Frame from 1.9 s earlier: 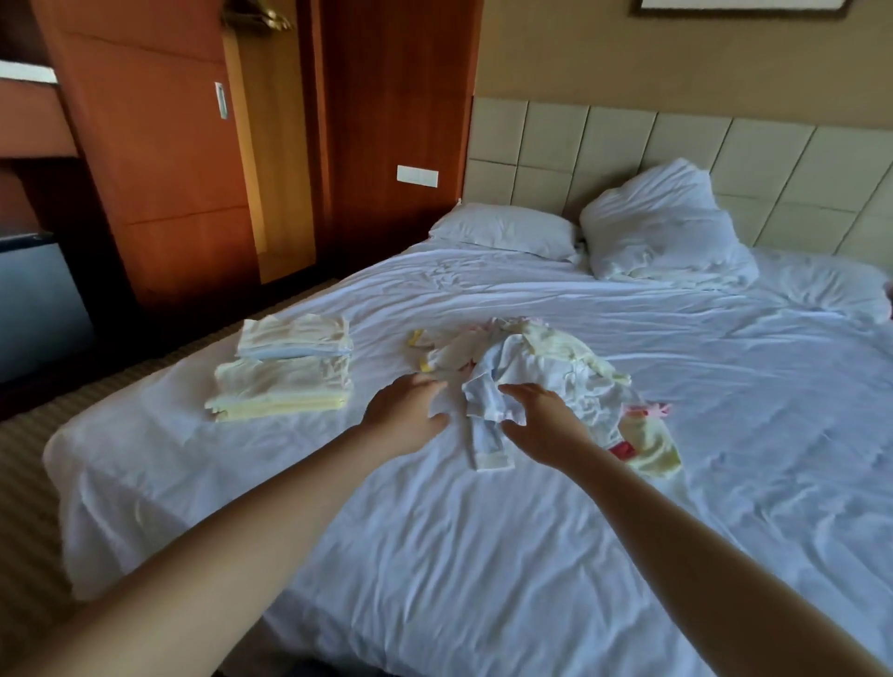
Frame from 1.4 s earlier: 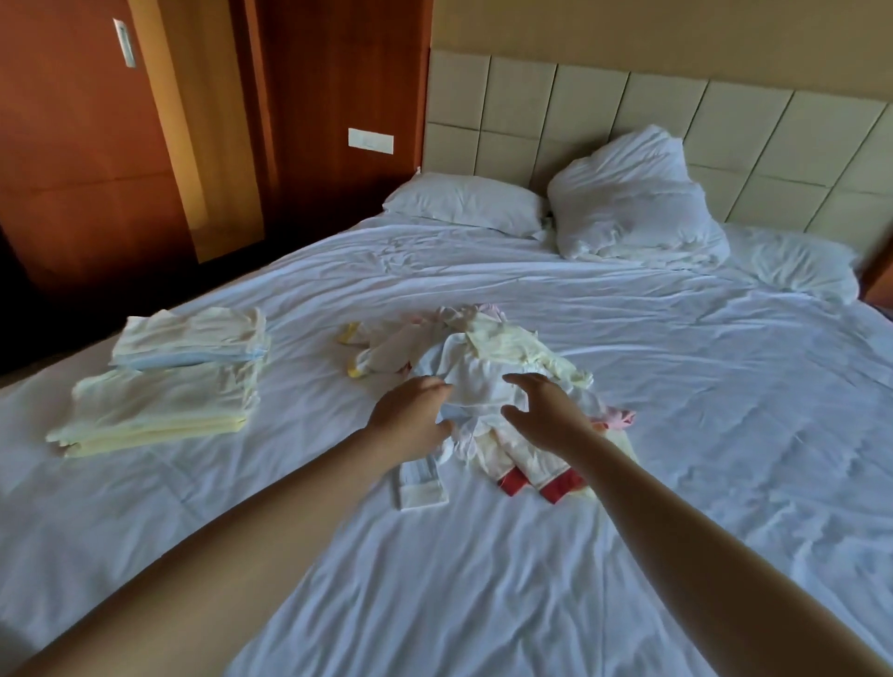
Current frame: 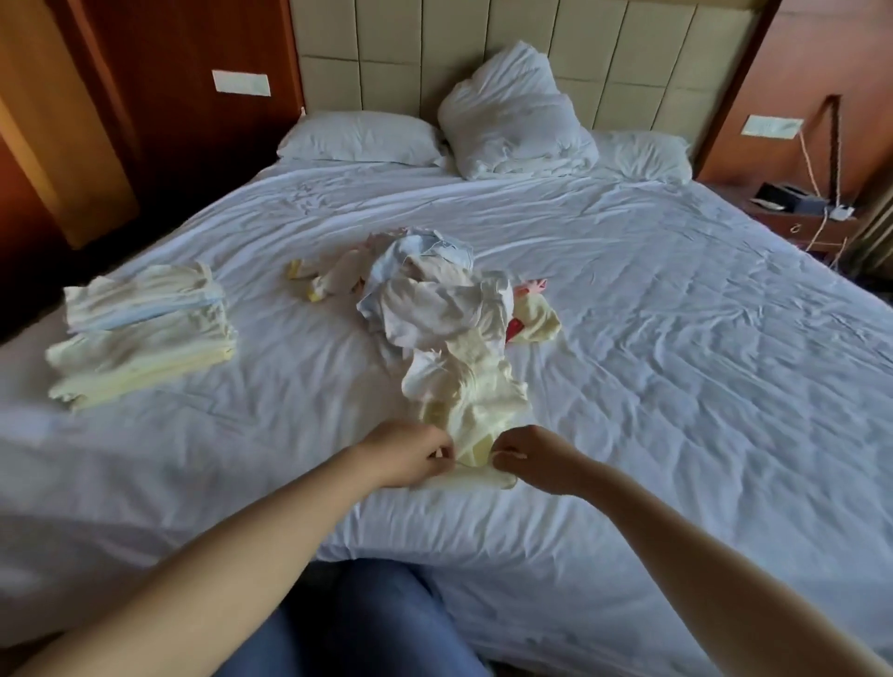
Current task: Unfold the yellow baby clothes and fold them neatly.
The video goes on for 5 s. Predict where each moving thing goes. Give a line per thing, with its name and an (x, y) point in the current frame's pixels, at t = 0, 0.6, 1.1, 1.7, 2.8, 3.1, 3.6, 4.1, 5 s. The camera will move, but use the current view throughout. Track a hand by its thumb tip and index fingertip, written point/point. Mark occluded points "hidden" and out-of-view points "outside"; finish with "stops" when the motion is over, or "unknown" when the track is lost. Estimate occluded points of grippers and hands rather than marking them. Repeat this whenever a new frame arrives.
pale yellow baby shirt: (474, 405) (488, 458) (485, 451) (454, 459) (426, 468) (423, 464) (481, 303) (604, 272) (587, 298)
left hand: (455, 460)/(449, 461) (524, 422)/(528, 393) (493, 386)/(495, 384) (396, 420)/(370, 429) (352, 432)/(338, 442) (346, 407)/(325, 430) (419, 212)/(410, 226) (560, 164)/(538, 184) (547, 194)/(519, 200)
right hand: (497, 458)/(493, 466) (543, 425)/(537, 407) (501, 400)/(503, 398) (402, 420)/(399, 401) (436, 414)/(423, 397) (451, 403)/(459, 408) (573, 234)/(555, 229) (703, 207)/(694, 214) (735, 206)/(720, 209)

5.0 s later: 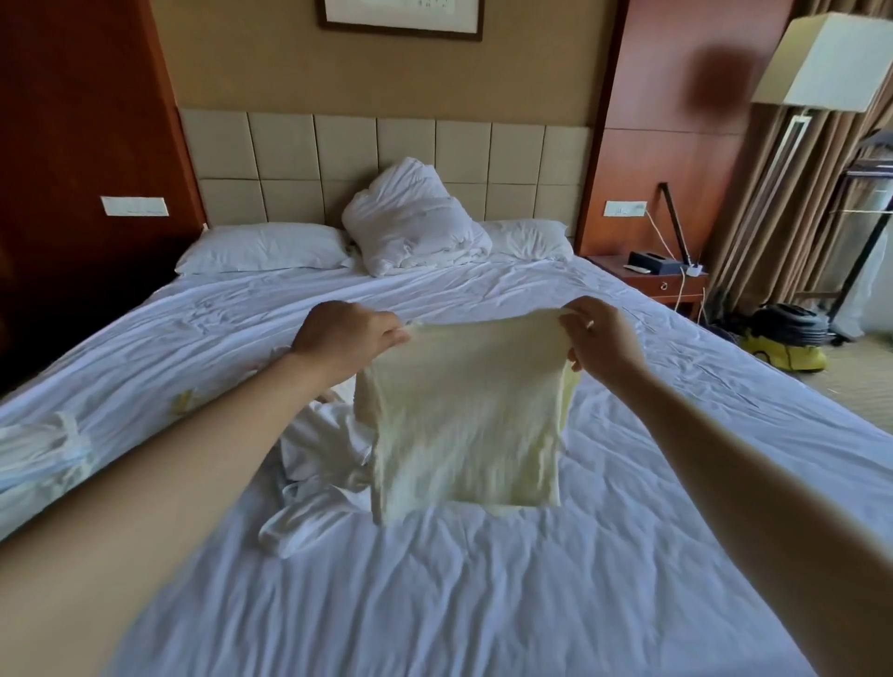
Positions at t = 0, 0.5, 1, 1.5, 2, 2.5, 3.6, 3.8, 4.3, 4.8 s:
pale yellow baby shirt: (467, 412) (476, 426) (472, 403) (435, 452) (442, 545) (446, 544) (448, 533) (447, 536) (447, 538) (447, 557)
left hand: (406, 327)/(381, 334) (406, 343)/(395, 358) (403, 329)/(398, 342) (370, 476)/(363, 482) (337, 608)/(341, 612) (517, 659)/(528, 619) (525, 612)/(514, 612) (534, 611)/(518, 617) (482, 560)/(487, 554) (446, 505)/(438, 514)
right hand: (570, 318)/(559, 322) (560, 349)/(555, 353) (556, 337)/(551, 338) (532, 469)/(530, 468) (527, 622)/(522, 619) (583, 590)/(554, 574) (606, 592)/(588, 570) (619, 579)/(594, 567) (491, 509)/(485, 505) (462, 527)/(467, 518)

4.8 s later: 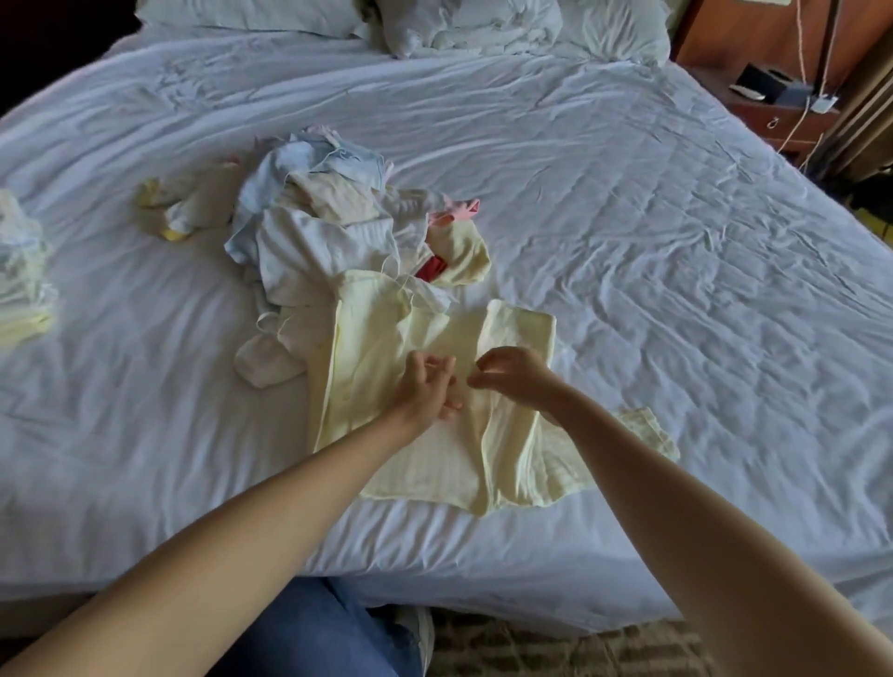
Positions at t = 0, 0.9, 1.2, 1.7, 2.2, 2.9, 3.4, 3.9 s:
pale yellow baby shirt: (444, 412) (444, 410) (451, 397) (457, 401) (453, 398) (454, 379) (457, 389) (454, 391)
left hand: (451, 358)/(440, 365) (433, 317)/(448, 295) (420, 300)/(428, 293) (469, 319)/(452, 321) (431, 311)/(421, 313) (464, 414)/(466, 395) (424, 403)/(437, 406) (472, 484)/(475, 464)
right hand: (466, 383)/(473, 374) (520, 327)/(525, 303) (539, 317)/(529, 315) (544, 328)/(530, 316) (541, 311)/(539, 322) (500, 403)/(499, 404) (485, 482)/(494, 477) (557, 479)/(544, 463)

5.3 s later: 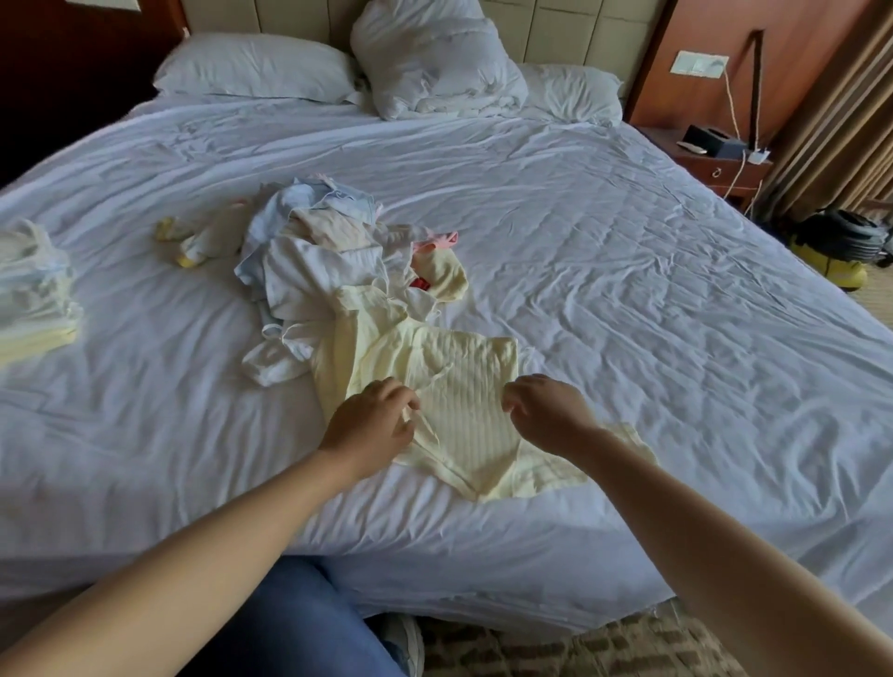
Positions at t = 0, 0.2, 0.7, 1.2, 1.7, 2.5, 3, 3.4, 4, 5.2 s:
pale yellow baby shirt: (446, 402) (425, 406) (420, 405) (416, 397) (443, 395) (446, 405) (442, 399) (425, 412) (394, 405) (418, 412)
left hand: (414, 418)/(415, 404) (371, 402)/(358, 389) (380, 360)/(373, 329) (342, 304)/(342, 311) (427, 381)/(413, 378) (422, 416)/(425, 408) (437, 428)/(446, 400) (337, 401)/(330, 388) (328, 424)/(296, 431) (327, 427)/(322, 420)
right hand: (519, 399)/(506, 407) (449, 360)/(431, 355) (410, 331)/(399, 324) (383, 327)/(367, 312) (460, 330)/(443, 322) (484, 356)/(475, 345) (476, 358)/(465, 344) (387, 385)/(374, 375) (294, 339)/(278, 321) (384, 339)/(380, 327)

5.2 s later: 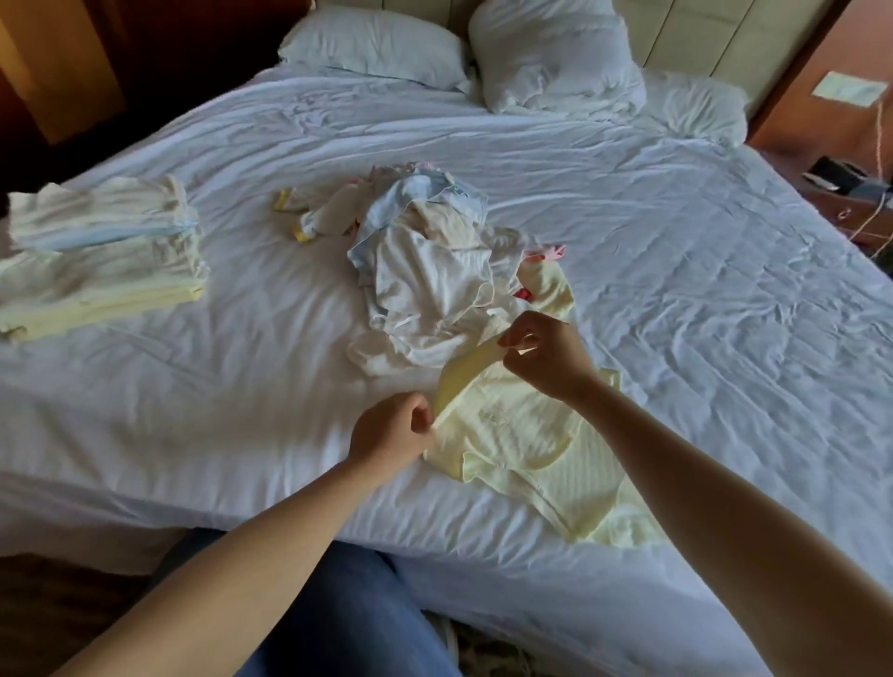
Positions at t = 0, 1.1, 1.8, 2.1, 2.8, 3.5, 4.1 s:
pale yellow baby shirt: (530, 440) (553, 427) (553, 430) (559, 439) (568, 434) (530, 419) (536, 425)
left hand: (429, 432)/(427, 425) (521, 462)/(523, 418) (624, 546)/(631, 505) (668, 550)/(659, 519) (670, 504)/(664, 516) (481, 409)/(480, 396) (501, 471)/(510, 419)
right hand: (507, 358)/(509, 346) (565, 464)/(555, 430) (670, 526)/(655, 492) (718, 559)/(694, 504) (733, 476)/(726, 459) (546, 461)/(541, 424) (581, 490)/(591, 443)

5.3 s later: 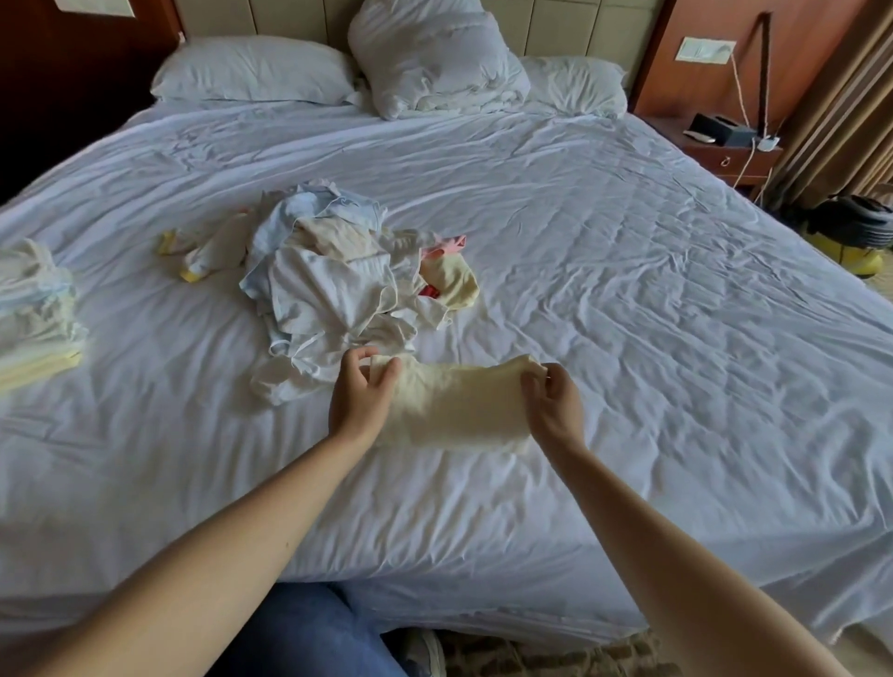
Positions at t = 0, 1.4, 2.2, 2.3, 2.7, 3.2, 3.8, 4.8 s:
pale yellow baby shirt: (455, 402) (451, 397) (423, 397) (391, 391) (126, 344) outside outside outside
left hand: (395, 361)/(378, 355) (411, 409)/(398, 384) (347, 403)/(370, 369) (315, 398)/(332, 356) (34, 365)/(38, 303) outside outside outside
right hand: (530, 373)/(529, 382) (487, 410)/(505, 377) (491, 396)/(482, 363) (466, 389)/(457, 353) (253, 328)/(236, 282) outside (3, 246)/outside outside

